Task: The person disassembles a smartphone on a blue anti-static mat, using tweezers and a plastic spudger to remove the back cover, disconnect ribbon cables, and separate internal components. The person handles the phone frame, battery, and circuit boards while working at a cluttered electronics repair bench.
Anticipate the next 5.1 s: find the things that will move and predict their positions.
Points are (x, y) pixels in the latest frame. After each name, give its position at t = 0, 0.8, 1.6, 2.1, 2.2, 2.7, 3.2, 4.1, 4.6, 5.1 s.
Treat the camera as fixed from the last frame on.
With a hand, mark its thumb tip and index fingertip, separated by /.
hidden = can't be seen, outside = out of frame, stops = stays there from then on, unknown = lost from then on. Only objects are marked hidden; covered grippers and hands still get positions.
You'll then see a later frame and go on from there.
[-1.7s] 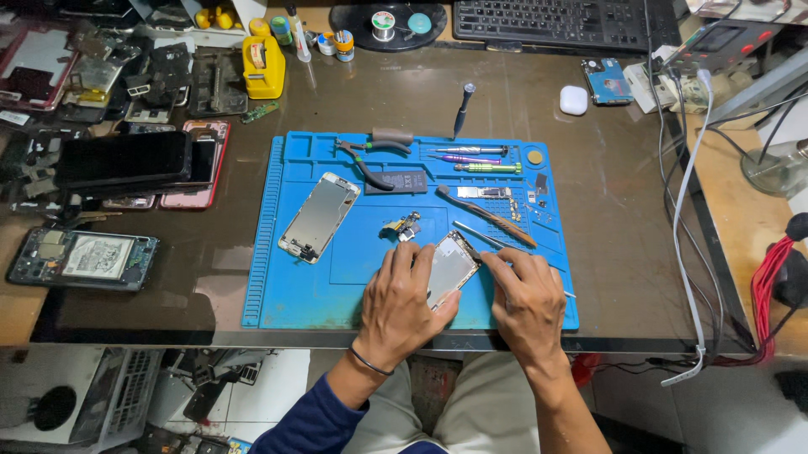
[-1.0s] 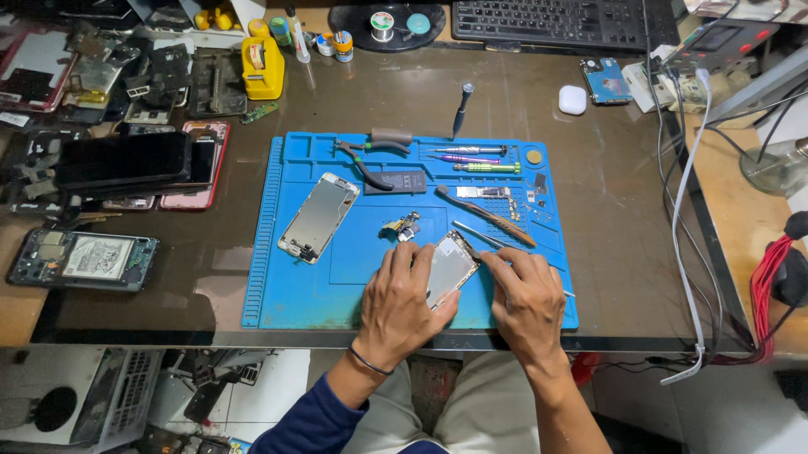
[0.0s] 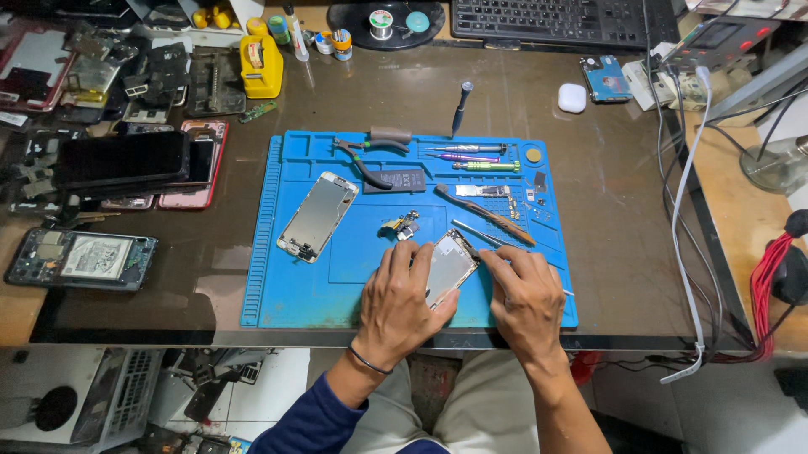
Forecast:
silver phone back housing: (443, 269) (437, 263) (440, 262) (438, 266) (439, 268) (440, 269) (439, 271) (437, 271) (429, 276) (421, 265)
thin metal craft knife: (523, 275) (521, 273) (524, 274) (524, 275) (526, 274) (524, 287) (529, 289) (510, 288) (514, 263) (504, 248)
left hand: (459, 289)/(431, 248) (437, 288)/(428, 238) (435, 286)/(431, 236) (439, 291)/(429, 241) (445, 291)/(426, 245) (465, 303)/(453, 284) (432, 280)/(421, 285) (432, 303)/(422, 254) (411, 273)/(414, 288) (391, 273)/(413, 263)
right hand: (500, 265)/(483, 255) (500, 266)/(481, 257) (501, 267)/(482, 256) (500, 262)/(486, 250) (500, 261)/(491, 250) (497, 288)/(466, 280) (512, 288)/(478, 281) (499, 293)/(503, 270) (521, 275)/(508, 254) (516, 263)/(507, 240)

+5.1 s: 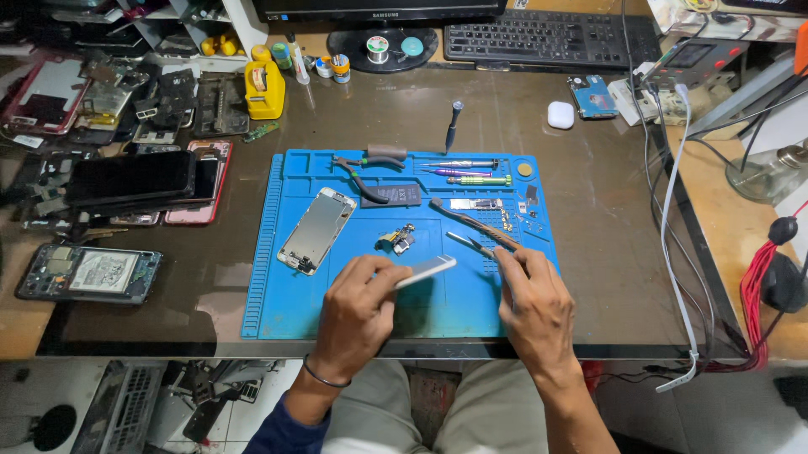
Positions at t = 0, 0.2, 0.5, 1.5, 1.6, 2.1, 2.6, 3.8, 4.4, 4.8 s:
silver phone back housing: (417, 274) (400, 284) (420, 288) (428, 295) (428, 295) (432, 295) (433, 288) stops
thin metal craft knife: (497, 259) (507, 234) (473, 195) stops
brown-handled cleaning brush: (478, 226) (478, 226) (478, 226) (496, 240) (512, 261) (497, 278) (499, 274) (506, 284) stops
left hand: (388, 283)/(408, 272) (399, 292)/(397, 251) (417, 295)/(418, 259) (423, 323)/(429, 273) (424, 322)/(429, 274) (443, 315)/(445, 274) (441, 308)/(440, 283) (440, 305)/(436, 287) stops
right hand: (510, 272)/(500, 250) (507, 240)/(496, 232) (475, 193)/(467, 194) (517, 244)/(504, 238) (525, 267)/(519, 257) (513, 276)/(507, 280) (509, 273)/(507, 282) (501, 281)/(502, 286) stops

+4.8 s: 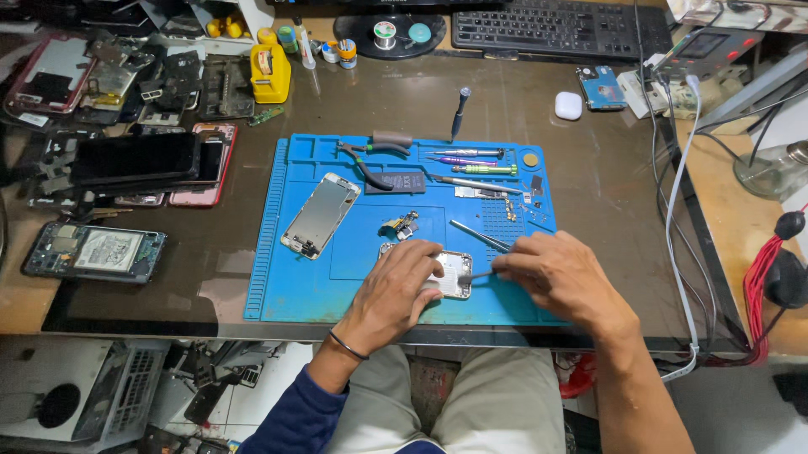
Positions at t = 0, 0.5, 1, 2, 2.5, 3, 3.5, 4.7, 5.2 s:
silver phone back housing: (437, 272) (436, 273) (435, 272) (440, 275) (439, 276) (439, 278) (439, 274) (446, 293) (444, 292)
brown-handled cleaning brush: (508, 271) (506, 275) (507, 272) (513, 259) (513, 257) (508, 266) (505, 279) (488, 272) (464, 274)
left hand: (441, 294)/(437, 276) (440, 293)/(440, 272) (439, 293)/(437, 274) (431, 290)/(443, 262) (430, 289)/(441, 265) (429, 289)/(438, 272) (427, 292)/(439, 262) (428, 294)/(426, 262) (437, 311)/(429, 226)
right hand: (502, 270)/(501, 275) (502, 275)/(506, 279) (502, 274)/(503, 278) (509, 262)/(511, 266) (510, 263)/(511, 263) (501, 272)/(504, 275) (502, 281)/(504, 286) (512, 280)/(490, 262) (485, 279)/(465, 266)

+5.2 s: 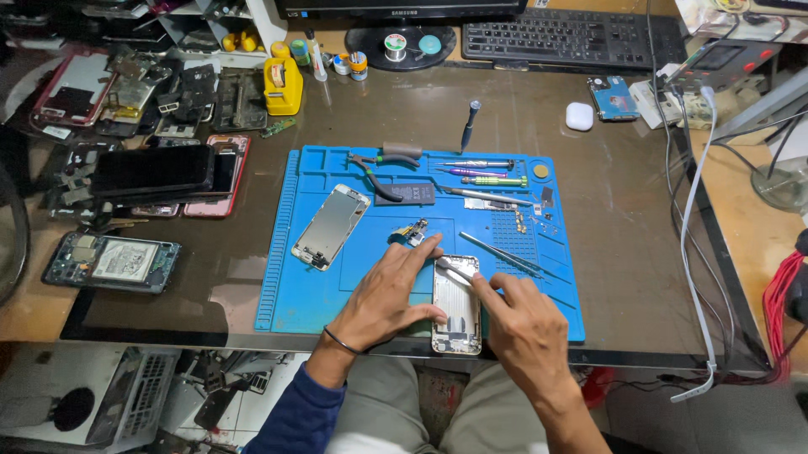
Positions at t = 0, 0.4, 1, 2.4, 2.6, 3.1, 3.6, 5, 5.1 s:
silver phone back housing: (456, 304) (456, 303) (457, 304) (456, 304) (458, 304) (462, 305) (466, 300) (475, 291) (476, 292)
brown-handled cleaning brush: (476, 285) (500, 277) (492, 272) (506, 271) (501, 268) (502, 290) (463, 357) (511, 234) (507, 225)
left hand: (448, 322)/(441, 237) (447, 321)/(439, 235) (448, 323)/(441, 235) (447, 323)/(441, 239) (450, 321)/(444, 242) (458, 321)/(442, 251) (415, 278)/(449, 257) (441, 307)/(440, 261) (443, 305)/(443, 264)
right hand: (497, 290)/(477, 277) (520, 288)/(500, 274) (519, 274)/(493, 271) (531, 273)/(507, 271) (527, 270)/(503, 261) (510, 306)/(504, 283) (461, 349)/(460, 340) (521, 244)/(519, 234) (517, 231)/(514, 223)

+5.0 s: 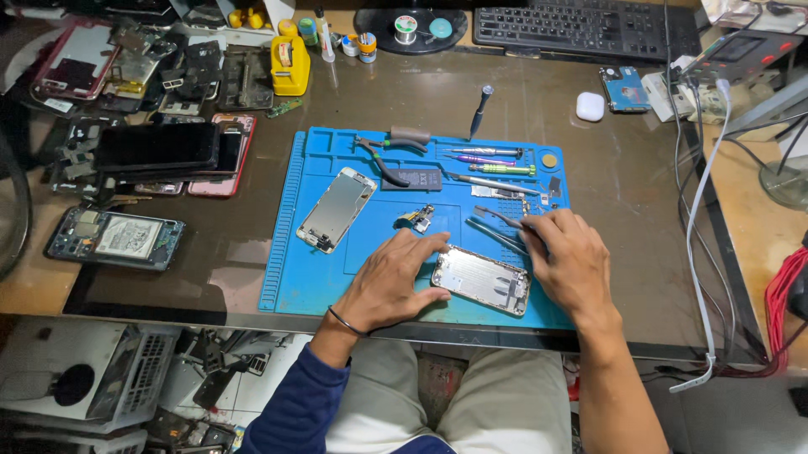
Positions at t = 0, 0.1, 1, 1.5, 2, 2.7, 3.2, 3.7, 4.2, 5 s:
thin metal craft knife: (494, 183) (494, 183) (494, 183) (487, 180) (501, 181) (508, 264) (485, 272) (474, 270) (475, 279) (473, 271)
brown-handled cleaning brush: (518, 224) (514, 215) (513, 203) (518, 213) stops
left hand: (445, 294)/(446, 249) (447, 293)/(448, 251) (450, 302)/(439, 265) stops
right hand: (527, 235)/(524, 225) (523, 222)/(520, 213) (482, 185)/(486, 180) (480, 173)/(485, 181) (485, 186)/(487, 169) (525, 284)/(507, 278) (499, 288)/(486, 269) (512, 285)/(483, 271) (489, 284)/(473, 281) (480, 282)/(468, 282)

